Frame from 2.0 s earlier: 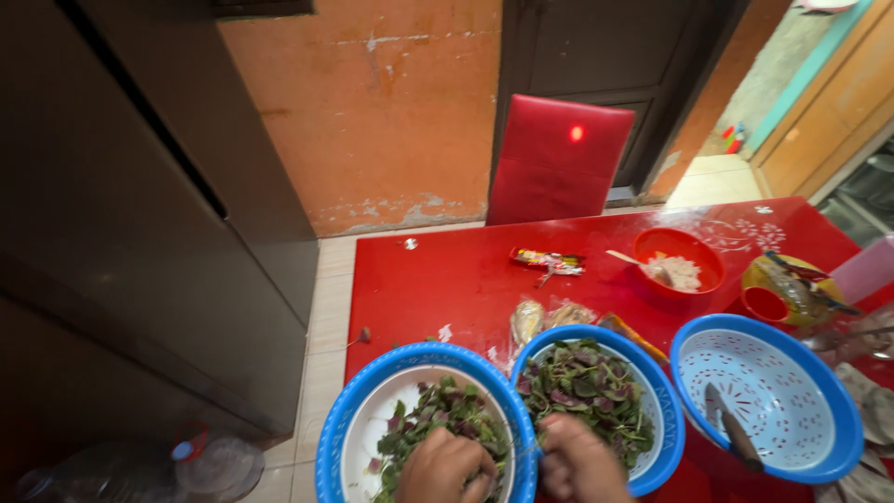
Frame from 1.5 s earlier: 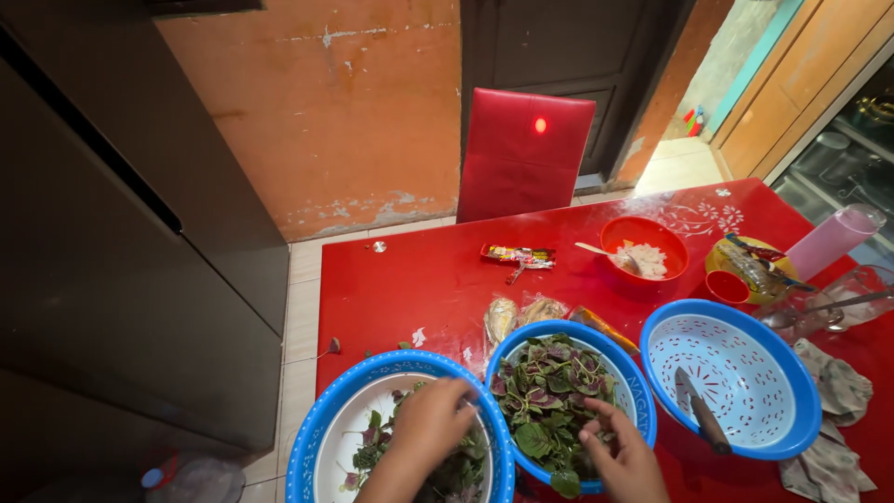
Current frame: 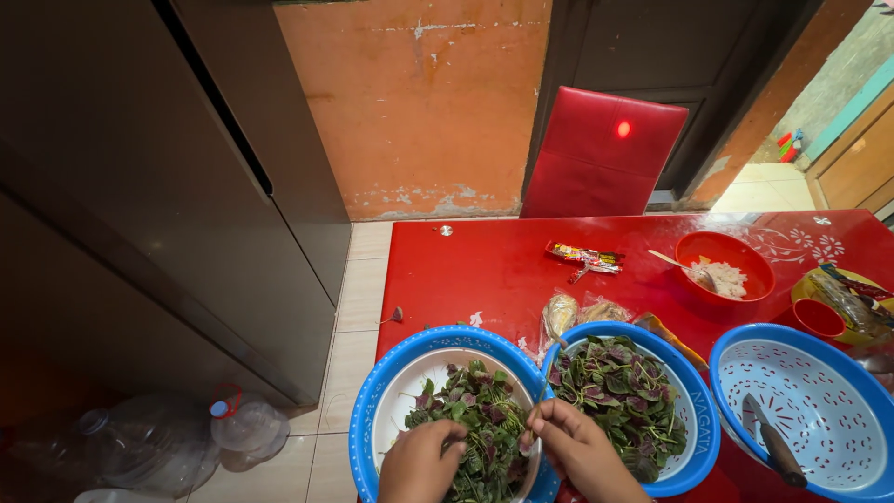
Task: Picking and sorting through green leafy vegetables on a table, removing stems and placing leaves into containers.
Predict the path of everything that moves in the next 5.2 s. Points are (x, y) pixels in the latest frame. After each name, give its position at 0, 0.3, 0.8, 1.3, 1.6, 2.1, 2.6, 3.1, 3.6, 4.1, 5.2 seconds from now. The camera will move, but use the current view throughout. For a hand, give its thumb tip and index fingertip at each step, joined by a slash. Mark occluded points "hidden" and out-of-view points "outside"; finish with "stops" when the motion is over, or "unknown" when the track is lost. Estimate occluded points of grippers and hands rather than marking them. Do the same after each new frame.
leafy sprig with pale green stem: hidden hidden hidden (474, 449) (479, 455) (486, 441) (491, 449) (501, 452) (532, 451) hidden hidden
left hand: (461, 445)/(459, 431) (413, 470)/(421, 451) (426, 481)/(425, 477) (468, 455)/(466, 468) (476, 458)/(478, 477) (431, 454)/(429, 455) (479, 455)/(470, 449) (498, 454)/(490, 451) (459, 448)/(448, 407) (496, 467)/(489, 458) (595, 429)/(586, 377)
right hand: (536, 422)/(531, 425) (525, 445)/(520, 428) (483, 489)/(463, 465) (494, 448)/(485, 430) (496, 462)/(491, 445) (526, 448)/(521, 430) (517, 457)/(509, 429) (511, 451)/(511, 447) (541, 419)/(536, 416) (522, 449)/(510, 421) (657, 425)/(666, 403)

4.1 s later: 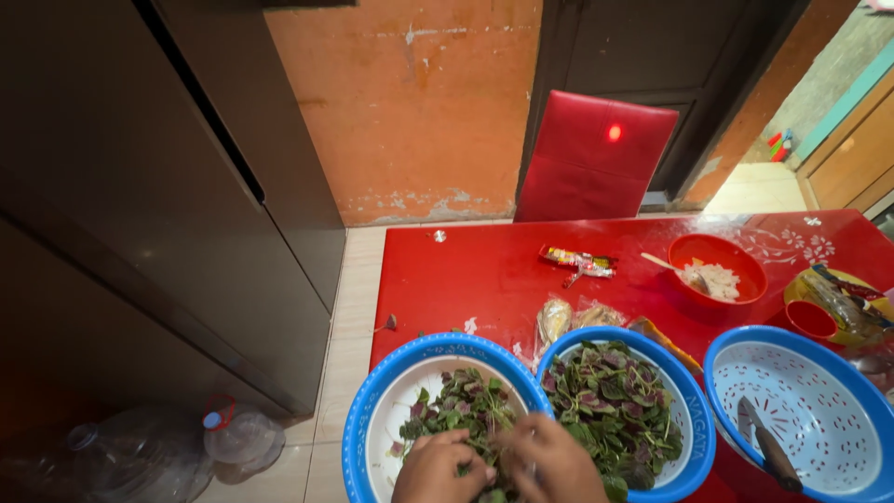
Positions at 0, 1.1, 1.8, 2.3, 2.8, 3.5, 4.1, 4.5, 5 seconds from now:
pile of green and purple leafy stems: (461, 426) (458, 426) (453, 435) (464, 446) (463, 440) (471, 438) (458, 431) stops
green and purple leafy sprig: hidden hidden hidden hidden hidden (511, 425) (478, 462) (492, 468) (513, 472)
left hand: (489, 478)/(482, 469) (589, 439)/(579, 385) (401, 447)/(408, 421) (422, 502)/(431, 491) (427, 491)/(432, 471) (448, 488)/(461, 468) (470, 472)/(467, 468) (460, 470)/(458, 466) (440, 443)/(436, 440)
right hand: (515, 459)/(503, 431) (652, 434)/(661, 411) (496, 495)/(488, 472) outside/(511, 486) (454, 469)/(451, 456) (546, 430)/(544, 425) (493, 462)/(495, 440) (528, 449)/(523, 446) (520, 458)/(517, 452)

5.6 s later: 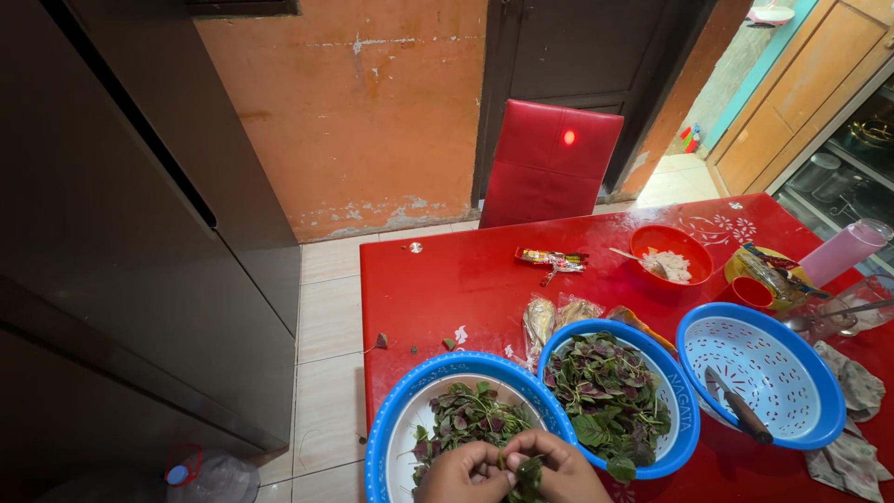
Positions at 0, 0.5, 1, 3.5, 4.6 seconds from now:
green and purple leafy sprig: (518, 471) (487, 426) hidden hidden hidden
left hand: (512, 478)/(508, 470) (467, 439)/(467, 437) (570, 376)/(552, 343) (497, 485)/(492, 483) (463, 443)/(460, 441)
right hand: (516, 457)/(510, 453) (543, 463)/(527, 440) outside (534, 433)/(532, 432) (536, 467)/(532, 447)

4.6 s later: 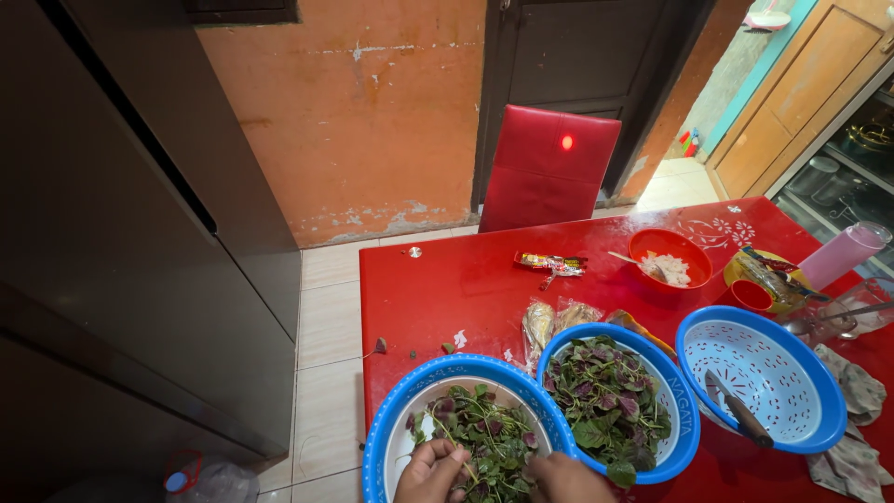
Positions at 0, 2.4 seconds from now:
left hand: (460, 453)/(457, 452) (450, 499)/(438, 466)
right hand: (534, 477)/(530, 457) (514, 432)/(509, 413)

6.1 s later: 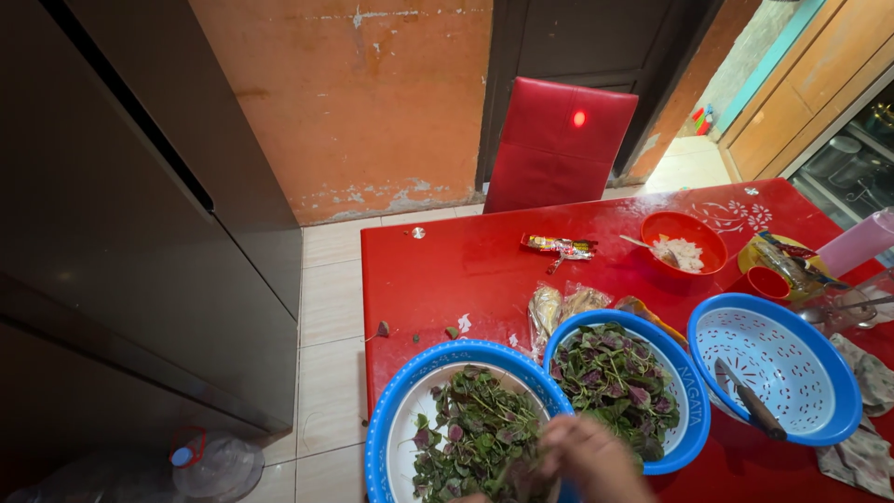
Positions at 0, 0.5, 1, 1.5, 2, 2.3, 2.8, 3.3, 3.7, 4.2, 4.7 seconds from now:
long-stemmed leafy sprig: hidden hidden hidden (482, 462) (501, 463) (502, 448) (499, 473) (488, 486) (497, 490) (530, 465) (496, 466)
right hand: (557, 434)/(551, 430) (526, 425)/(523, 400) (506, 455)/(501, 450) (499, 469)/(501, 463) (523, 454)/(525, 448) (544, 447)/(543, 438) (523, 470)/(525, 457) (503, 485)/(495, 471) (507, 488)/(505, 481) (539, 438)/(539, 407) (516, 449)/(508, 449)

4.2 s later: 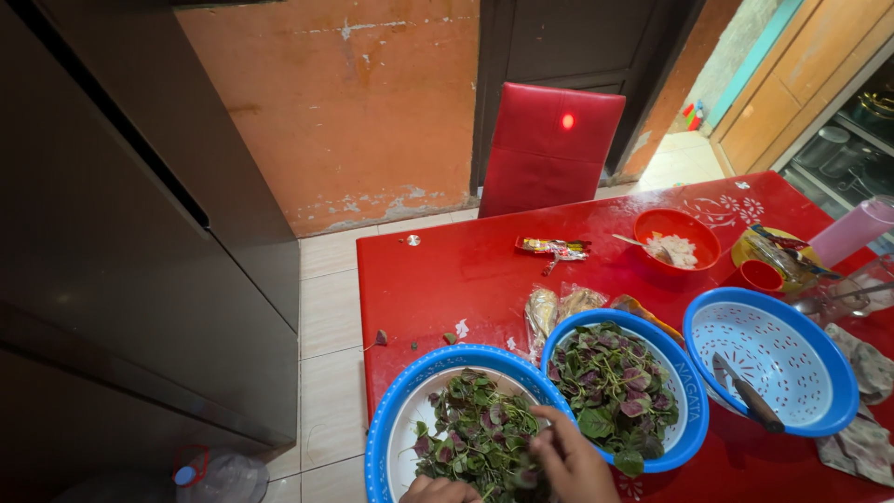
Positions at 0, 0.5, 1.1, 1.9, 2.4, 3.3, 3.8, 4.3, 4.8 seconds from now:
long-stemmed leafy sprig: (528, 472) (493, 474) (526, 446) hidden hidden hidden hidden hidden hidden
thin-stemmed leafy sprig: hidden hidden hidden hidden (489, 489) (486, 485) (490, 492) (499, 498) outside
left hand: outside/(476, 495) (477, 478)/(473, 453) (488, 493)/(483, 497) (421, 443)/(417, 444) (471, 480)/(482, 488) (473, 499)/(467, 497) outside/(468, 500) outside (484, 502)/outside
right hand: (536, 445)/(535, 413) (513, 457)/(505, 457) (560, 418)/(547, 419) (497, 501)/(486, 471) (506, 480)/(499, 469) (502, 470)/(498, 460) (509, 477)/(498, 437) (514, 468)/(513, 469) outside/(501, 494)

